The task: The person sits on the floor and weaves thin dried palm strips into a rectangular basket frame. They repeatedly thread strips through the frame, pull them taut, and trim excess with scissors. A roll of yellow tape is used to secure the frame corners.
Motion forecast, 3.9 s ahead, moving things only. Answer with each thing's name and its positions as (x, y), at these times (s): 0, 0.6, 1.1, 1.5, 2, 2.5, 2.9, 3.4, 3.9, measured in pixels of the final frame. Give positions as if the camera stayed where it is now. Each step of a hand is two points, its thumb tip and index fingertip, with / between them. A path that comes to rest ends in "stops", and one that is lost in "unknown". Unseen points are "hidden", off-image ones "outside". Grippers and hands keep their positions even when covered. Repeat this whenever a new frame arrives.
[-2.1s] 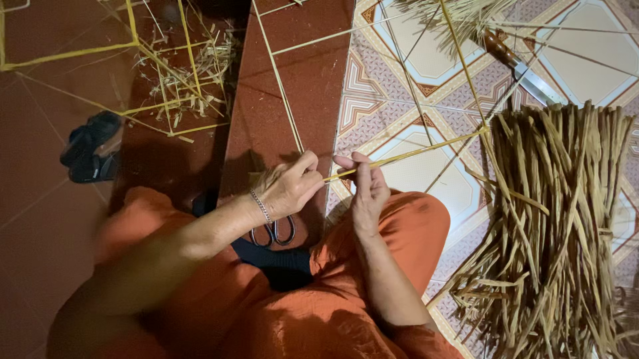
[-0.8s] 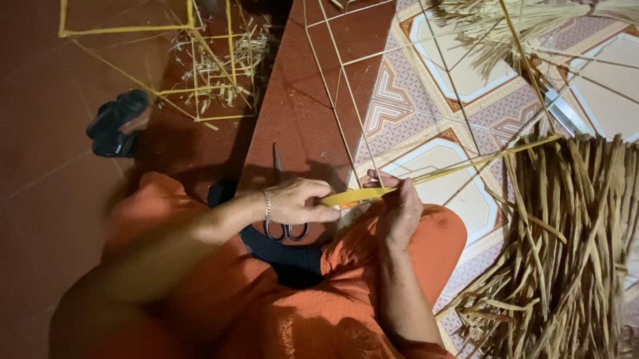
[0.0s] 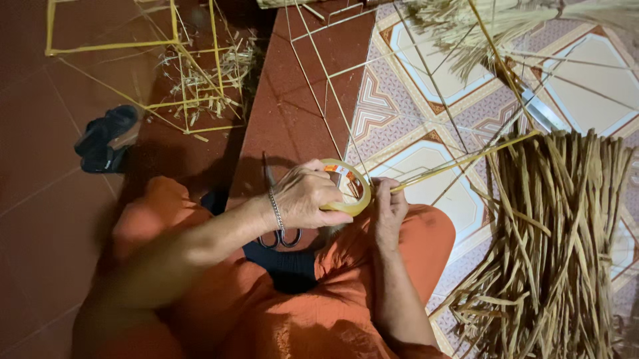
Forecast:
rectangular wire basket frame: (419, 80) (422, 67) (406, 80) (395, 81) (399, 77) (412, 88) (405, 84) (411, 83) (412, 81)
roll of yellow tape: (341, 188) (398, 210) (450, 196) (441, 186) (401, 164) (318, 138) (272, 120) (242, 108) (239, 83)
left hand: (346, 221)/(332, 206) (385, 231)/(391, 210) (438, 203)/(444, 200) (432, 190)/(437, 184) (408, 169)/(398, 166) (311, 124)/(307, 135) (265, 100)/(261, 109) (259, 97)/(241, 97) (271, 97)/(239, 92)
right hand: (385, 185)/(378, 185) (467, 177)/(441, 194) (500, 163)/(478, 178) (471, 186)/(468, 172) (476, 185)/(475, 181) (501, 188)/(502, 185) stops

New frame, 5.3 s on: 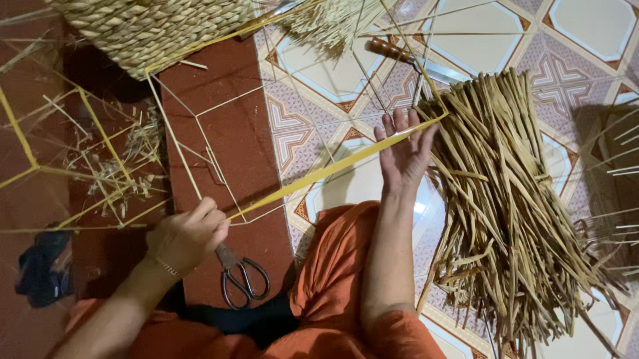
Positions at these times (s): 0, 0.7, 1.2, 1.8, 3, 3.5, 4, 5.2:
left hand: (225, 220)/(215, 226) (221, 231)/(210, 231) (221, 238)/(215, 232) (222, 231)/(216, 230) (221, 224)/(216, 225) (223, 226)/(217, 226) stops
right hand: (434, 130)/(412, 119) (419, 137)/(417, 131) (387, 147)/(393, 133) (372, 155)/(369, 154) (361, 158)/(361, 158) (372, 151)/(369, 149) (399, 129)/(389, 130) (414, 126)/(413, 124)

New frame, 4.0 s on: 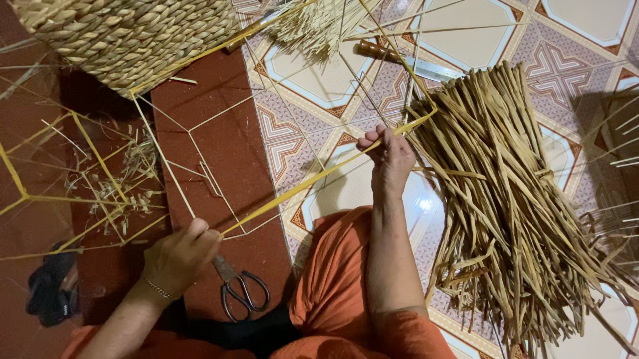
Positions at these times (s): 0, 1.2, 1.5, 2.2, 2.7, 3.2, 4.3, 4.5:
roll of yellow tape: hidden hidden hidden hidden hidden hidden (168, 250) (183, 246)
left hand: (217, 240)/(211, 238) (217, 242)/(213, 237) (216, 241)/(214, 236) (216, 240)/(214, 237) (215, 241)/(218, 233) (213, 239)/(212, 236) (238, 229)/(228, 237) (244, 239)/(233, 244)
right hand: (388, 130)/(378, 131) (403, 125)/(403, 124) (419, 117)/(412, 116) (407, 126)/(400, 122) (381, 140)/(372, 138) (350, 154)/(339, 153) (330, 172)/(324, 176) (335, 171)/(331, 173)

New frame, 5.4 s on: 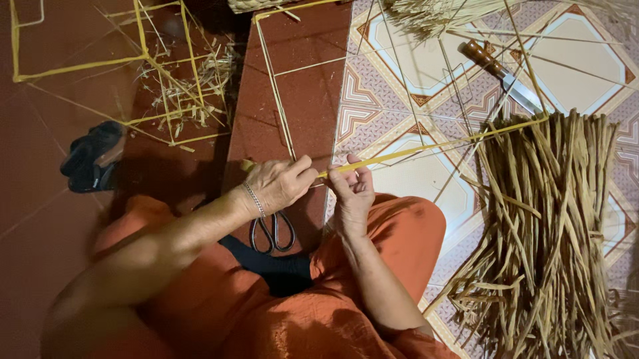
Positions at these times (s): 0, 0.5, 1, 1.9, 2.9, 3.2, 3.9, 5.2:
rectangular wire basket frame: (394, 75) (393, 76) (393, 76) (391, 80) (389, 83) (389, 87) (359, 85) (362, 74)
roll of yellow tape: (254, 169) (254, 169) (255, 170) (257, 176) hidden hidden hidden (343, 197)
left hand: (310, 182)/(306, 177) (313, 181)/(303, 180) (313, 185)/(306, 182) (315, 190)/(306, 181) (313, 190)/(302, 182) (309, 188)/(304, 185) (296, 217)/(288, 211) (349, 213)/(354, 191)
right hand: (335, 173)/(348, 157) (332, 175)/(333, 172) (333, 175)/(336, 175) (367, 162)/(370, 160) (424, 153)/(415, 147) (422, 154)/(408, 153) (405, 156)/(391, 170) (368, 181)/(356, 180)

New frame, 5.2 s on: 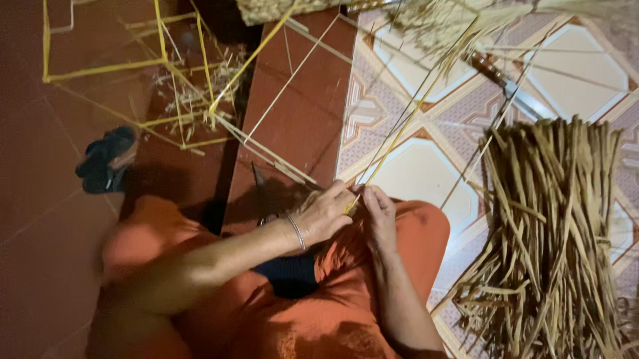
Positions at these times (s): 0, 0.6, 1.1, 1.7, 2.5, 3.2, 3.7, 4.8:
rectangular wire basket frame: (364, 85) (363, 99) (376, 100) (389, 93) (394, 88) (391, 89) (402, 97) (412, 100)
roll of yellow tape: (344, 203) (348, 231) (351, 212) (324, 189) (247, 155) hidden hidden (278, 181)
left hand: (350, 220)/(355, 198) (332, 261)/(334, 247) (354, 238)/(351, 226) (333, 189)/(331, 192) (270, 160)/(245, 158) (282, 140)/(280, 134) (306, 174)/(303, 173) (333, 195)/(324, 193)
right hand: (369, 189)/(358, 188) (382, 190)/(373, 198) (384, 204)/(385, 192) (438, 196)/(442, 192) (448, 195)/(449, 198) (449, 194)/(450, 195) (475, 198)/(480, 201) (472, 202)/(474, 193)

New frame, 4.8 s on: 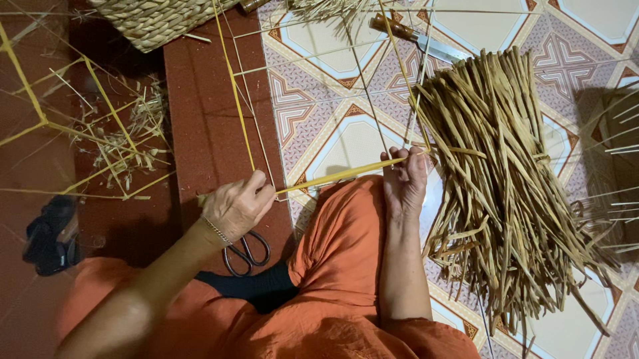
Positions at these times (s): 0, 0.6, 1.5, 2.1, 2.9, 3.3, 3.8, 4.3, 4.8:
right hand: (412, 157)/(413, 148) (365, 165)/(363, 161) (348, 173)/(356, 179) (358, 170)/(361, 161) (396, 159)/(390, 163) (395, 159)/(393, 158) (409, 157)/(407, 162) (398, 162)/(400, 152) (384, 168)/(386, 152)

